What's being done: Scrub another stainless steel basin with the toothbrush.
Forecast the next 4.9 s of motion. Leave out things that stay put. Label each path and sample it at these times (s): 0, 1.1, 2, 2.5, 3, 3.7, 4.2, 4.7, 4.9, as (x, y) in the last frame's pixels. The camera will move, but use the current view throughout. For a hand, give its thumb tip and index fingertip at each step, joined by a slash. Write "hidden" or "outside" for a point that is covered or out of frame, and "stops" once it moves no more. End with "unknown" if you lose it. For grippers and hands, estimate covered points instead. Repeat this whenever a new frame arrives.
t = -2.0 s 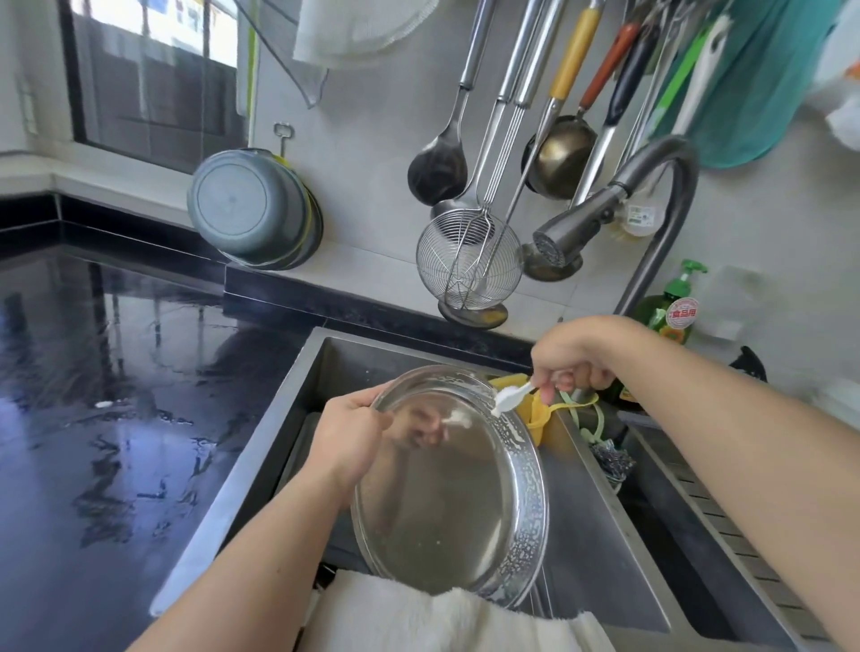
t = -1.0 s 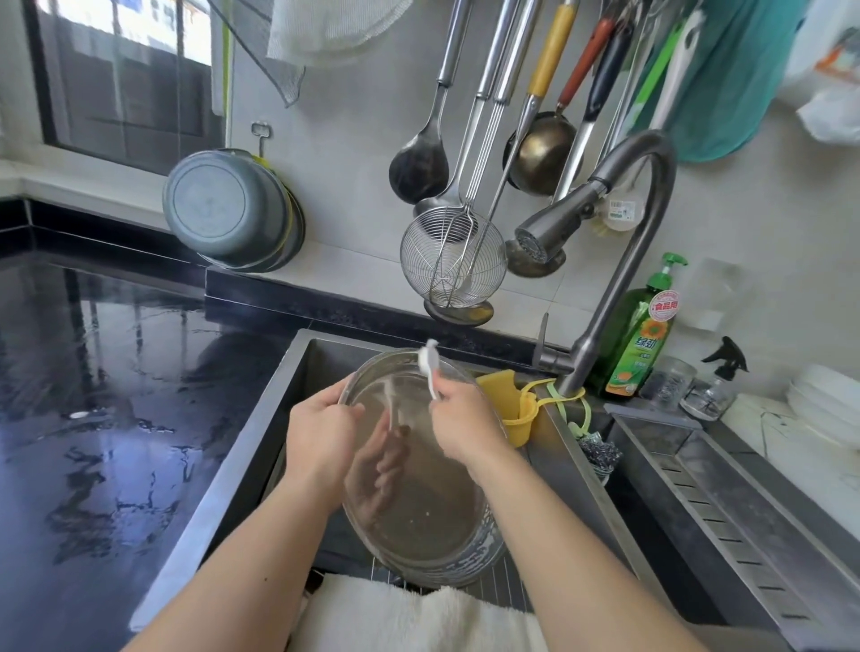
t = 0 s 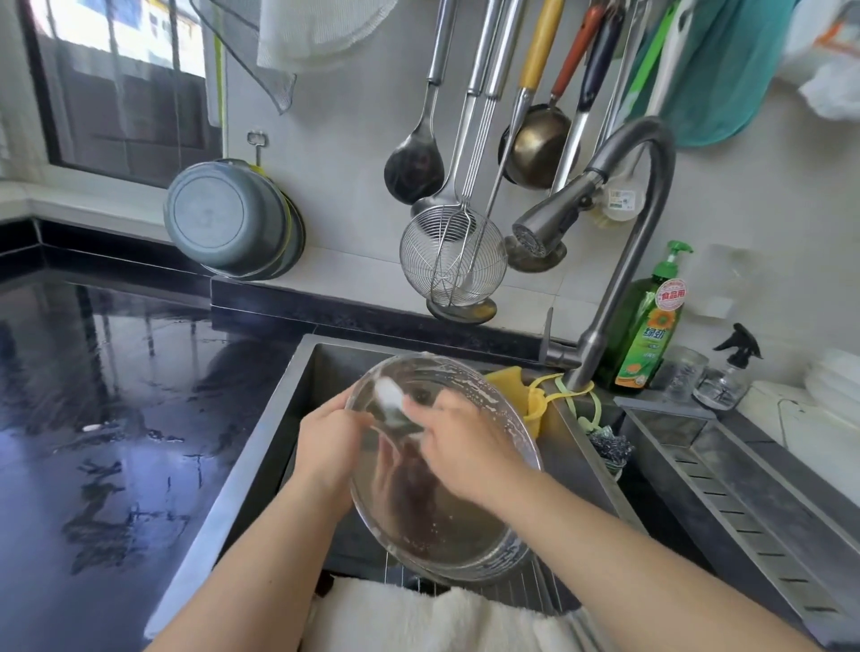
shallow stainless steel basin: (443, 467) (453, 464) (450, 447) (438, 437) (447, 438) (463, 434) (442, 435) (404, 419) (383, 434)
white toothbrush: (423, 418) (409, 392) (442, 393) (436, 340) (423, 371) (437, 392) (414, 470) (395, 439) (402, 469)
left hand: (371, 438)/(395, 390) (348, 363)/(407, 381) (370, 395)/(391, 371) (374, 384)/(393, 356) (367, 362)/(398, 360) (370, 371)/(383, 361) (351, 382)/(369, 369) (327, 380)/(349, 365) (318, 387)/(338, 355)
right hand: (426, 422)/(399, 385) (411, 397)/(387, 362) (442, 376)/(418, 375) (418, 348)/(405, 351) (406, 376)/(404, 376) (424, 392)/(417, 386) (401, 450)/(374, 421) (409, 437)/(375, 413) (408, 466)/(379, 463)

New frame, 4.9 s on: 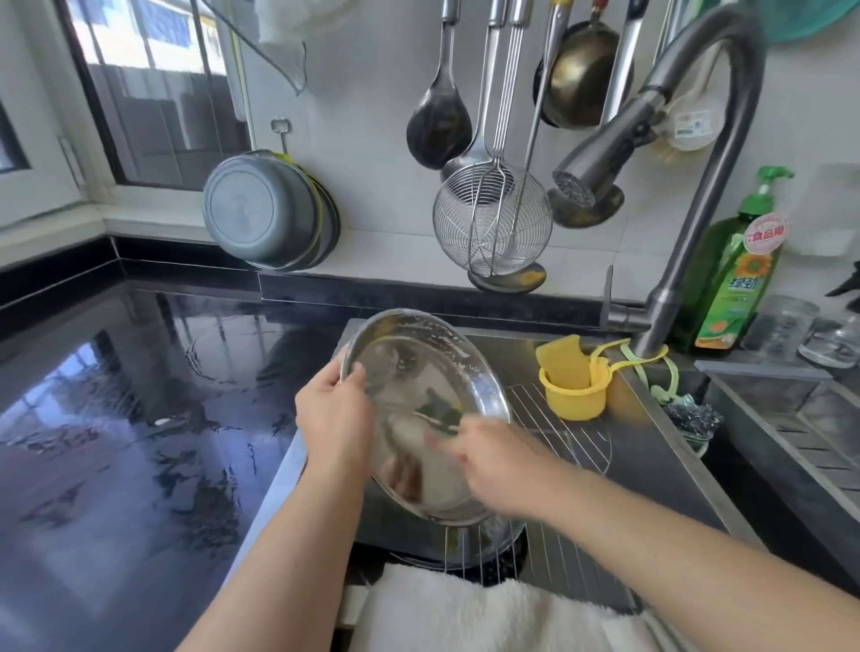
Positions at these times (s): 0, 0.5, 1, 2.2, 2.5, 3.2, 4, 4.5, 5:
shallow stainless steel basin: (427, 417) (447, 402) (444, 393) (436, 389) (437, 384) (427, 380) (447, 384) (453, 389) (480, 392)
white toothbrush: (453, 450) (487, 420) (471, 447) (517, 443) (494, 416) (461, 395) (522, 378) (516, 400) (422, 366)
left hand: (359, 372)/(374, 339) (370, 368)/(384, 338) (363, 371)/(375, 353) (360, 361)/(362, 336) (360, 361)/(363, 332) (350, 363)/(353, 339) (366, 360)/(369, 335) (375, 359)/(375, 331) (391, 375)/(397, 348)
right hand: (459, 448)/(430, 446) (476, 414)/(470, 409) (466, 441)/(452, 437) (522, 443)/(521, 432) (499, 417)/(484, 403) (479, 395)/(474, 388) (517, 391)/(520, 367) (509, 415)/(510, 390) (437, 370)/(429, 377)

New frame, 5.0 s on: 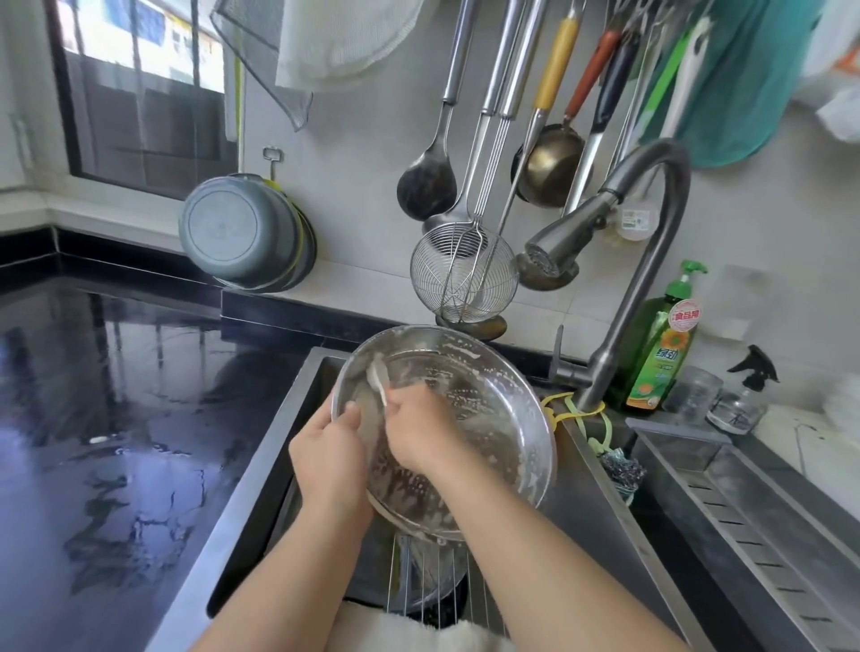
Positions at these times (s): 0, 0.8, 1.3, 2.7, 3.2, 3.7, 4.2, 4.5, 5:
shallow stainless steel basin: (443, 433) (421, 440) (431, 436) (442, 483) (434, 464) (429, 442) (422, 420) (435, 429) (446, 447)
white toothbrush: (387, 402) (439, 424) (492, 409) (536, 438) (525, 520) (479, 551) (446, 532) (414, 531) (451, 510)
left hand: (359, 409)/(367, 383) (347, 400)/(347, 373) (358, 398)/(362, 371) (387, 410)/(403, 375) (378, 398)/(391, 363) (370, 393)/(381, 353) (348, 393)/(352, 355) (361, 396)/(367, 363) (364, 407)/(376, 393)
right hand: (402, 408)/(393, 413) (461, 433)/(448, 413) (507, 416)/(492, 407) (549, 435)/(527, 427) (543, 508)/(520, 517) (494, 544)/(487, 559) (462, 526)/(434, 521) (430, 524)/(405, 532) (459, 507)/(437, 494)

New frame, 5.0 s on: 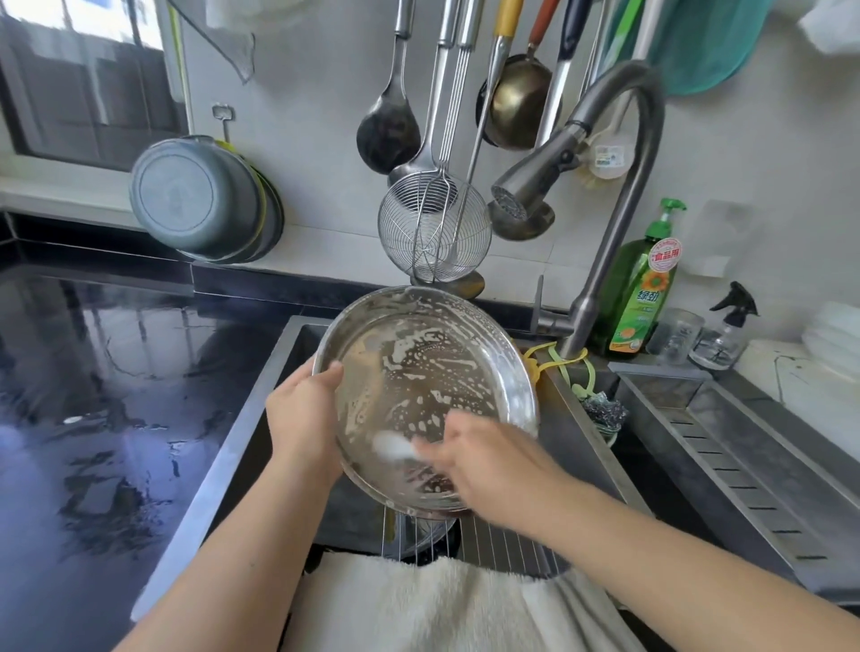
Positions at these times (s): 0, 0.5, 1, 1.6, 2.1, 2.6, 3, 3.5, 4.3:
shallow stainless steel basin: (425, 401) (433, 413) (413, 414) (411, 408) (401, 405) (415, 403) (438, 419) (418, 424) (423, 429)
white toothbrush: (433, 460) (407, 376) (422, 418) (504, 402) (427, 444) (457, 422) (424, 373) (501, 295) (400, 399)
left hand: (339, 368)/(350, 353) (348, 372)/(360, 354) (336, 374)/(344, 352) (341, 364)/(346, 330) (330, 367)/(334, 335) (341, 368)/(350, 336) (365, 405)/(386, 341) (381, 373)/(391, 325) (358, 406)/(391, 337)
right hand: (440, 456)/(419, 446) (408, 368)/(404, 371) (422, 418)/(421, 431) (517, 402)/(500, 392) (441, 440)/(428, 439) (454, 430)/(447, 425) (410, 363)/(405, 370) (481, 290)/(467, 300) (392, 398)/(384, 368)

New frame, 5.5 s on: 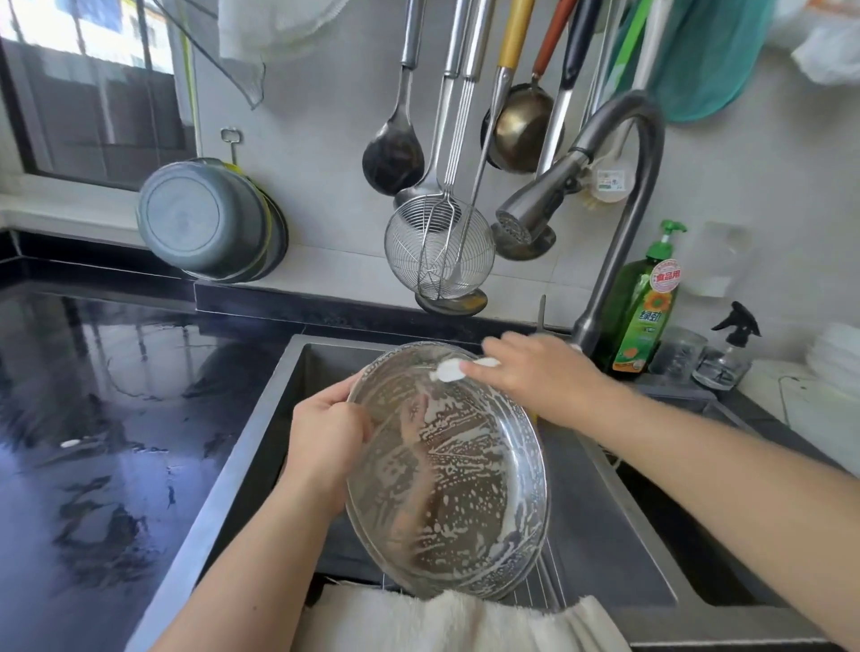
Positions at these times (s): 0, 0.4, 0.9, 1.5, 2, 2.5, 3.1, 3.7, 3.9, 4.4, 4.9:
shallow stainless steel basin: (447, 470) (425, 459) (424, 443) (414, 410) (393, 401) (410, 419) (431, 415) (463, 447) (448, 461) (432, 454) (446, 460)
white toothbrush: (486, 364) (527, 470) (450, 555) (399, 518) (389, 517) (544, 445) (378, 490) (382, 423) (433, 374) (384, 472) (455, 397)
left hand: (363, 446)/(402, 371) (361, 426)/(390, 355) (360, 427)/(381, 353) (341, 422)/(343, 348) (323, 423)/(312, 356) (333, 428)/(337, 364) (331, 390)/(348, 369) (349, 370)/(399, 391) (359, 447)/(389, 377) (350, 411)/(372, 375) (351, 401)/(376, 375)
right hand: (525, 384)/(473, 359) (548, 462)/(500, 466) (458, 549)/(431, 541) (398, 511)/(373, 486) (390, 512)/(377, 491) (565, 447)/(515, 413) (376, 486)/(357, 484) (390, 426)/(347, 407) (442, 382)/(411, 356) (376, 469)/(355, 456) (461, 394)/(432, 366)

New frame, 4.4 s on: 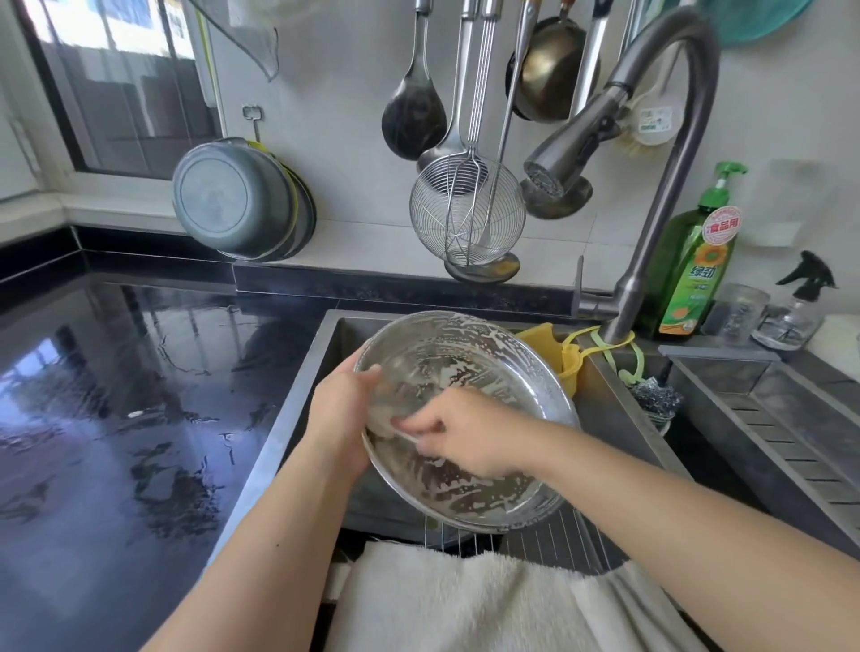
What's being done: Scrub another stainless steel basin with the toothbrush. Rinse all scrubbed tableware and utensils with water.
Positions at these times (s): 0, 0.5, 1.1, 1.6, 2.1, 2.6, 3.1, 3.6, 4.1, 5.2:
shallow stainless steel basin: (466, 421) (481, 426) (462, 412) (453, 410) (445, 410) (415, 414) (431, 396) (436, 414) (456, 451) (460, 484)
white toothbrush: (419, 438) (488, 364) (484, 409) (497, 489) (533, 433) (534, 429) (562, 415) (585, 299) (567, 324) (448, 454)
left hand: (384, 380)/(403, 345) (383, 370)/(407, 345) (381, 364)/(391, 334) (374, 363)/(382, 334) (370, 365)/(381, 339) (352, 360)/(356, 335) (361, 359)/(357, 341) (361, 374)/(368, 361) (375, 424)/(389, 405) (401, 420)/(419, 412)
right hand: (411, 435)/(390, 423) (494, 361)/(463, 334) (485, 407)/(455, 391) (487, 479)/(491, 490) (539, 433)/(509, 423) (541, 446)/(531, 414) (546, 418)/(562, 441) (574, 299)/(585, 305) (558, 320)/(559, 322) (458, 461)/(440, 455)

